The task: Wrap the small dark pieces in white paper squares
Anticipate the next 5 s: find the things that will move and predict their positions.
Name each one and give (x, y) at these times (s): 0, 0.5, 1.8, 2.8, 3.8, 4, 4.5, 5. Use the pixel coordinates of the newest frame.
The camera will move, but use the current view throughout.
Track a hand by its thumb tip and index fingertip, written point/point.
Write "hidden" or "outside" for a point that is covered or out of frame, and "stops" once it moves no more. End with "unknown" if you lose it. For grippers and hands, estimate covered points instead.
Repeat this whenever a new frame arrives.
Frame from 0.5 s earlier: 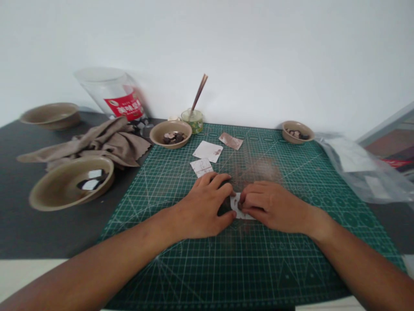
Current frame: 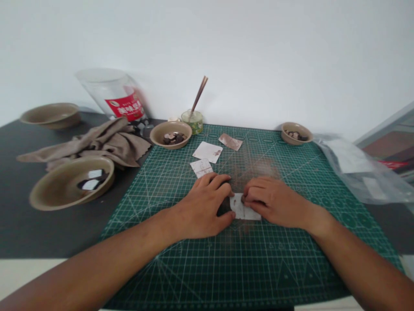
small dark brown piece: (243, 200) (241, 211) (239, 204) (240, 200) (245, 207) (242, 211) (238, 201) (248, 212)
right hand: (246, 206)/(248, 210) (246, 212)/(246, 216) (244, 210)/(242, 214) (245, 206)/(247, 210) (251, 211)/(253, 217) (246, 215)/(247, 220) (246, 206)/(247, 212) (247, 215)/(251, 219)

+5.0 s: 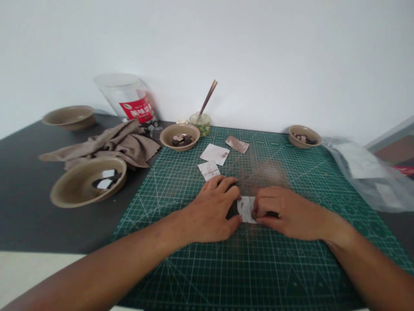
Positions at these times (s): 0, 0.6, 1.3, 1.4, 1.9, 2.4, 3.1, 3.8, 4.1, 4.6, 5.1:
small dark brown piece: (254, 214) (249, 202) (249, 201) (255, 210) (246, 214) (249, 199) (246, 200) (245, 206) (245, 207) (246, 215) (245, 200)
right hand: (252, 218)/(257, 221) (250, 208)/(254, 214) (253, 207)/(256, 213) (254, 215)/(258, 220) (252, 217)/(253, 222) (254, 206)/(257, 211) (253, 207)/(252, 212) (251, 211)/(250, 217) (250, 212)/(249, 218) (250, 217)/(250, 222) (252, 206)/(253, 211)

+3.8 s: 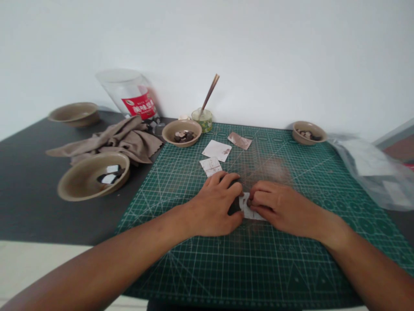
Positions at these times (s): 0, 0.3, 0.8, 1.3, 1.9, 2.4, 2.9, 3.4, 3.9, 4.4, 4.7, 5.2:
small dark brown piece: (249, 202) (249, 203) (250, 211) (249, 197) (256, 216) (247, 200) (257, 208) (248, 202) (256, 199) (251, 209) (256, 211) (247, 199)
right hand: (255, 207)/(254, 213) (254, 209)/(253, 215) (253, 214)/(254, 219) (256, 202)/(257, 207) (259, 216)/(261, 222) (255, 205)/(255, 210) (256, 213)/(260, 217) (257, 205)/(257, 210) (257, 206)/(260, 212) (257, 212)/(258, 217) (258, 212)/(261, 219) (255, 204)/(257, 210)

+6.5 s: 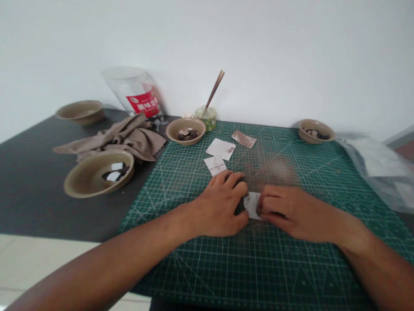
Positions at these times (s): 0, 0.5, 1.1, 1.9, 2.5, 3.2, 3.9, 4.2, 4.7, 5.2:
small dark brown piece: (259, 210) (251, 196) (249, 207) (252, 196) (257, 215) (255, 211) (257, 214) (262, 207) (250, 200) (259, 202)
right hand: (260, 212)/(264, 218) (260, 202)/(261, 208) (256, 208)/(257, 213) (259, 202)/(261, 208) (262, 213)/(265, 218) (260, 211)/(263, 216) (260, 214)/(264, 219) (260, 210)/(264, 215) (259, 203)/(259, 208) (261, 207)/(262, 213)

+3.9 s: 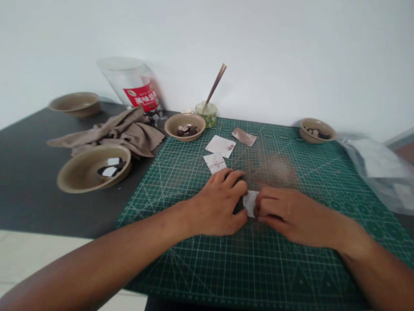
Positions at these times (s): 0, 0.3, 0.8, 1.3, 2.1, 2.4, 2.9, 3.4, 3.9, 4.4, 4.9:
small dark brown piece: (256, 213) (261, 206) (249, 198) (258, 200) (260, 211) (261, 203) (255, 211) (254, 195) (250, 208) (258, 196) (249, 202)
right hand: (259, 213)/(262, 218) (259, 208)/(262, 214) (258, 202)/(258, 207) (260, 206)/(261, 211) (262, 213)/(264, 220) (262, 207)/(264, 214) (261, 212)/(262, 218) (259, 202)/(258, 206) (258, 208)/(258, 214) (259, 203)/(261, 208) (259, 206)/(258, 211)

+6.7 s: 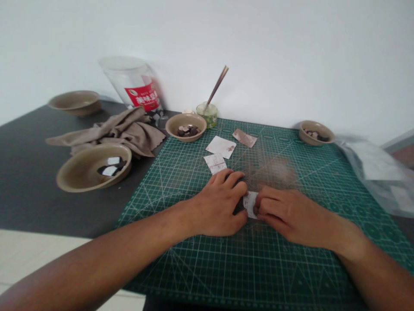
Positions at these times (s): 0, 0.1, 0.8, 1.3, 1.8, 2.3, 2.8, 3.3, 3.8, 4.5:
small dark brown piece: (256, 210) (250, 209) (249, 203) (262, 199) (251, 210) (258, 194) (261, 204) (248, 206) (258, 196) (259, 196)
right hand: (261, 214)/(261, 219) (259, 212)/(258, 216) (258, 208)/(257, 212) (262, 206)/(265, 212) (260, 211)/(259, 216) (261, 199)/(263, 204) (261, 209)/(264, 215) (259, 209)/(257, 214) (263, 203)/(265, 209) (262, 203)/(264, 209)

